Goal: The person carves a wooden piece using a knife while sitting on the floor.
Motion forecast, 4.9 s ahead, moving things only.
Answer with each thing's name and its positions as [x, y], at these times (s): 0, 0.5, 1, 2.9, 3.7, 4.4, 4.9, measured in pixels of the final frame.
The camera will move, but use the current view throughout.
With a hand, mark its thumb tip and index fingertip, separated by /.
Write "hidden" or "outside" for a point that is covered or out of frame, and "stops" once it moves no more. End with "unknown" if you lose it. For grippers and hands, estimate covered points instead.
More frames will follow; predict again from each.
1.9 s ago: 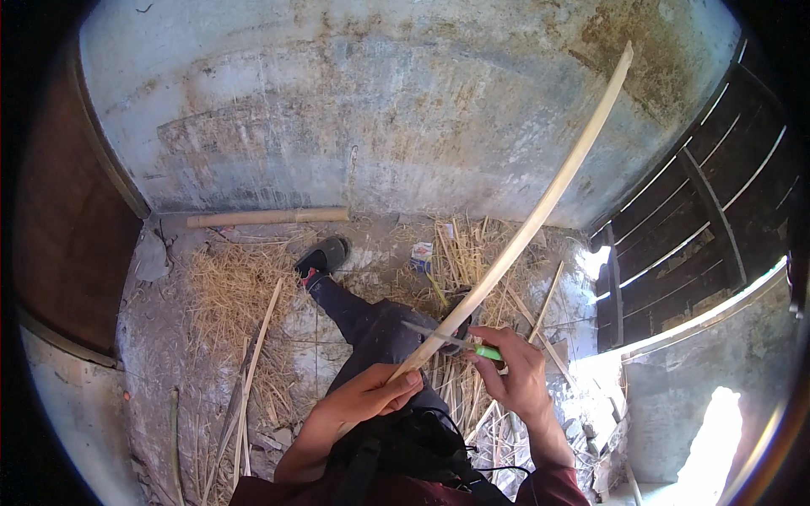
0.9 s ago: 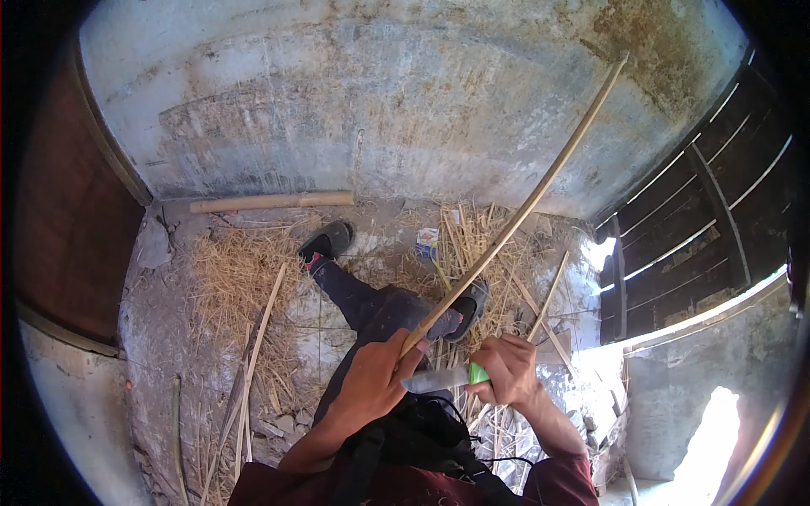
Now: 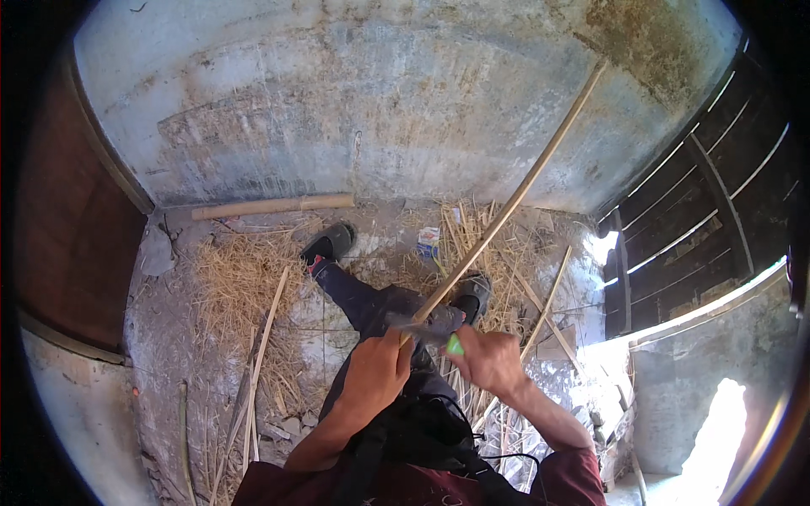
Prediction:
long bamboo strip: [481, 245] [481, 249] [477, 254] [392, 322] [416, 301] [426, 318] [440, 325]
green-handled knife: [442, 339] [450, 318] [444, 325] [479, 286] [505, 330] [462, 349] [465, 348]
left hand: [407, 340]/[405, 335] [410, 341]/[405, 337] [406, 342]/[403, 339] [361, 439]/[360, 393] [400, 293]/[416, 315] [452, 325]/[445, 336] [468, 331]/[458, 339]
right hand: [441, 354]/[466, 346] [448, 337]/[469, 329] [449, 336]/[465, 326] [470, 295]/[480, 310] [496, 334]/[487, 351] [461, 372]/[460, 359] [468, 359]/[469, 355]

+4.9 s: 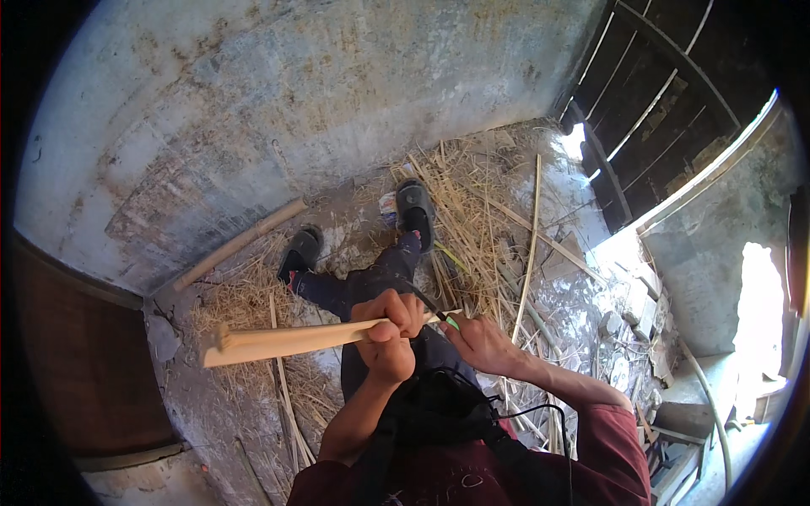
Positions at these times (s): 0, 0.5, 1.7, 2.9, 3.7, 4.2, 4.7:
long bamboo strip: [354, 331] [356, 333] [356, 345] [356, 353] stops
green-handled knife: [442, 316] [444, 316] [443, 320] [452, 301] [451, 304] [437, 324] [443, 325]
left hand: [372, 336]/[396, 330] [368, 337]/[392, 329] [365, 355]/[390, 346] [362, 361]/[391, 351] [362, 367]/[390, 355] stops

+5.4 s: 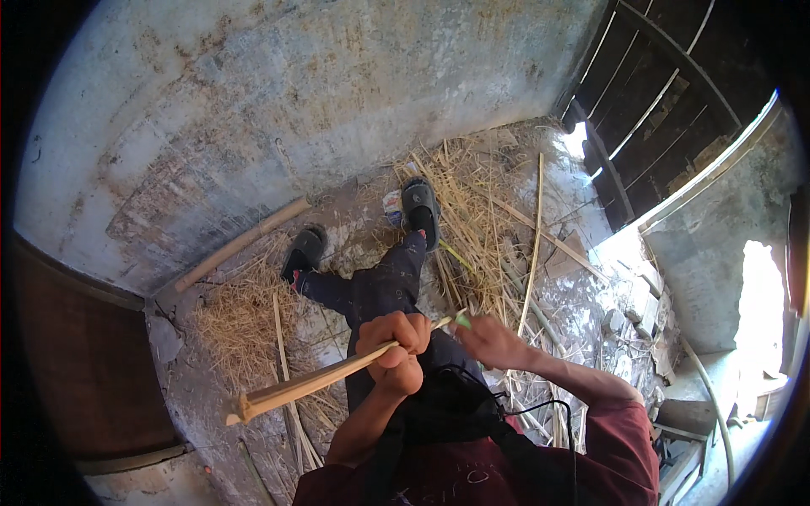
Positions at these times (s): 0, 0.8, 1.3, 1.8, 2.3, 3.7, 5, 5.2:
long bamboo strip: [367, 359] [365, 358] [363, 357] [356, 353] [346, 343] [395, 332] [429, 206] [433, 205]
green-handled knife: [457, 316] [445, 322] [449, 325] [460, 318] [444, 322] [506, 255] [429, 342] [420, 345]
right hand: [457, 340]/[457, 334] [454, 332]/[460, 331] [453, 343]/[465, 340] [460, 326]/[470, 344] [445, 337]/[462, 354] [474, 242]/[491, 240] [432, 360]/[448, 330] [421, 365]/[435, 336]

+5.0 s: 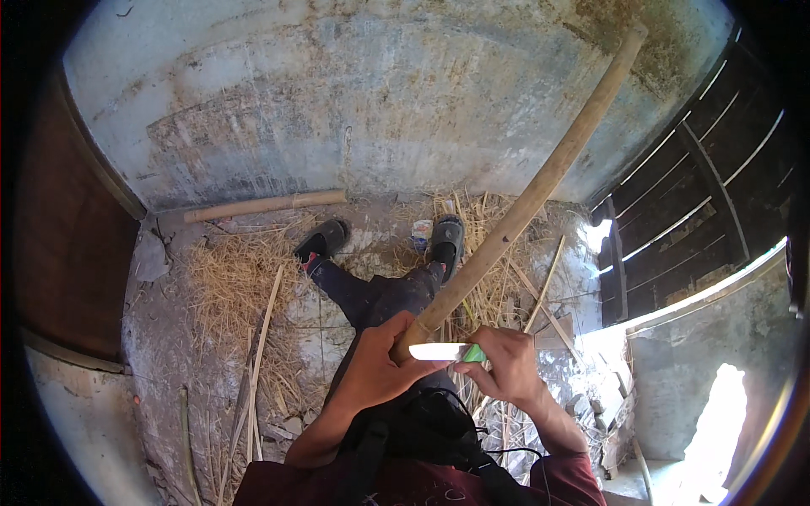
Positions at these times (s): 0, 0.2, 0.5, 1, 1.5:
long bamboo strip: [500, 240] [504, 240] [520, 247] [557, 281] [556, 279]
green-handled knife: [456, 352] [449, 352] [445, 355] [448, 371] [449, 369]
left hand: [445, 358]/[421, 343] [442, 372]/[418, 352] [441, 372]/[418, 359] [449, 390]/[423, 366] [448, 387]/[430, 364]
right hand: [454, 367]/[475, 347] [444, 369]/[464, 347] [443, 372]/[464, 349] [446, 384]/[459, 348] [450, 386]/[459, 350]

